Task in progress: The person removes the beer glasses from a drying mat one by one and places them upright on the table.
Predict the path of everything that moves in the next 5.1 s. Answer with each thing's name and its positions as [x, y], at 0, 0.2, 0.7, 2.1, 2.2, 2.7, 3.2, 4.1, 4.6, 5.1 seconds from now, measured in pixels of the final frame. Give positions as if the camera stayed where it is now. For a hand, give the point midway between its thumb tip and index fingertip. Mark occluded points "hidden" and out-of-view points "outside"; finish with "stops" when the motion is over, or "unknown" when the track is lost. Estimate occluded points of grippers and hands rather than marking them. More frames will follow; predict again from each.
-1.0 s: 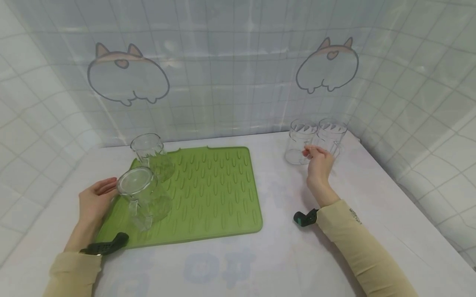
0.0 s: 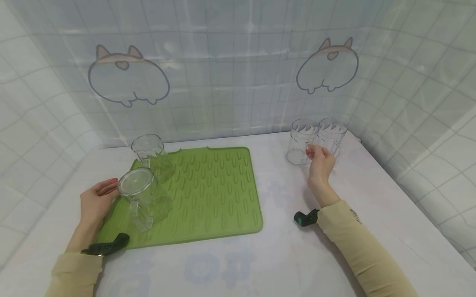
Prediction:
right hand: [305, 146] [306, 146] [313, 141] [258, 157] [253, 159] [227, 168] [202, 177] [149, 206] [131, 214] [122, 216]

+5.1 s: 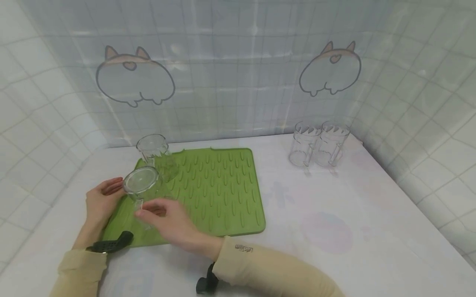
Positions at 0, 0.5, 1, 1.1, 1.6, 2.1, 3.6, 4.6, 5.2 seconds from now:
clear glass beer mug: [149, 192] [148, 191] [148, 191] [148, 192] [145, 193] [145, 193] [186, 178] [217, 172] [242, 169]
right hand: [128, 213] [125, 211] [126, 212] [126, 211] [124, 215] [125, 217] [171, 196] [204, 188] [232, 187]

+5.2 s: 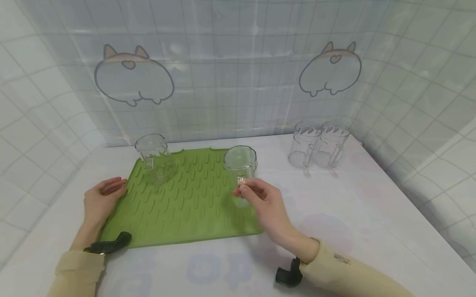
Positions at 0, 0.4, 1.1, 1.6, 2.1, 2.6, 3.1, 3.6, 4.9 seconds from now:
clear glass beer mug: [242, 169] [254, 167] [265, 165] [267, 166] [268, 166] [268, 166] [265, 170] [262, 175] [247, 187]
right hand: [231, 188] [244, 188] [256, 186] [259, 185] [259, 187] [259, 189] [258, 196] [253, 204] [237, 222]

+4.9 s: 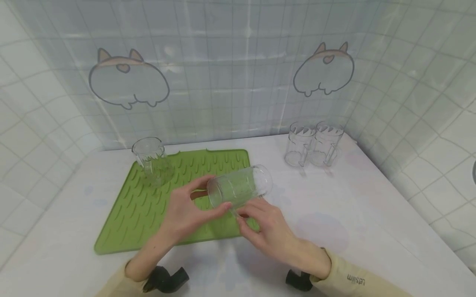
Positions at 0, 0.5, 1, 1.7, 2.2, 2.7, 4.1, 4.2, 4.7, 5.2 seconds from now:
clear glass beer mug: [239, 186] [233, 179] [228, 174] [229, 172] [230, 174] [230, 178] [233, 181] [233, 182] [237, 180] [237, 179]
left hand: [216, 192] [207, 186] [199, 181] [200, 182] [202, 189] [205, 193] [214, 202] [214, 202] [205, 193] [158, 161]
right hand: [230, 220] [237, 204] [250, 188] [252, 189] [252, 189] [249, 191] [241, 202] [242, 202] [243, 200] [244, 198]

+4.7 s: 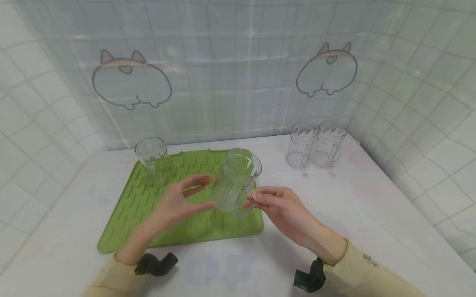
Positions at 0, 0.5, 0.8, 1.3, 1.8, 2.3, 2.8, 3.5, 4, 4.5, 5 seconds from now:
clear glass beer mug: [237, 180] [238, 179] [240, 177] [241, 179] [241, 180] [252, 180] [263, 180] [288, 180] [306, 179] [329, 172] [348, 170]
left hand: [205, 192] [159, 161] [110, 153] [113, 180] [115, 186] stops
right hand: [243, 200] [245, 198] [246, 196] [245, 197] [244, 198] [256, 198] [267, 196] [293, 193] [314, 191] [337, 183] [357, 179]

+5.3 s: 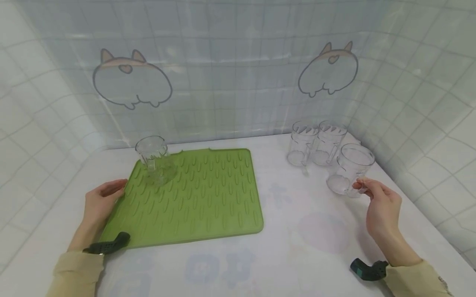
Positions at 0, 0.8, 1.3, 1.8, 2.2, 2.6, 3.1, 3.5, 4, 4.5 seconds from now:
right hand: [359, 179] [362, 179] [381, 178] [375, 180] [348, 185] [318, 183] [268, 183] [215, 182] [170, 177] [146, 170]

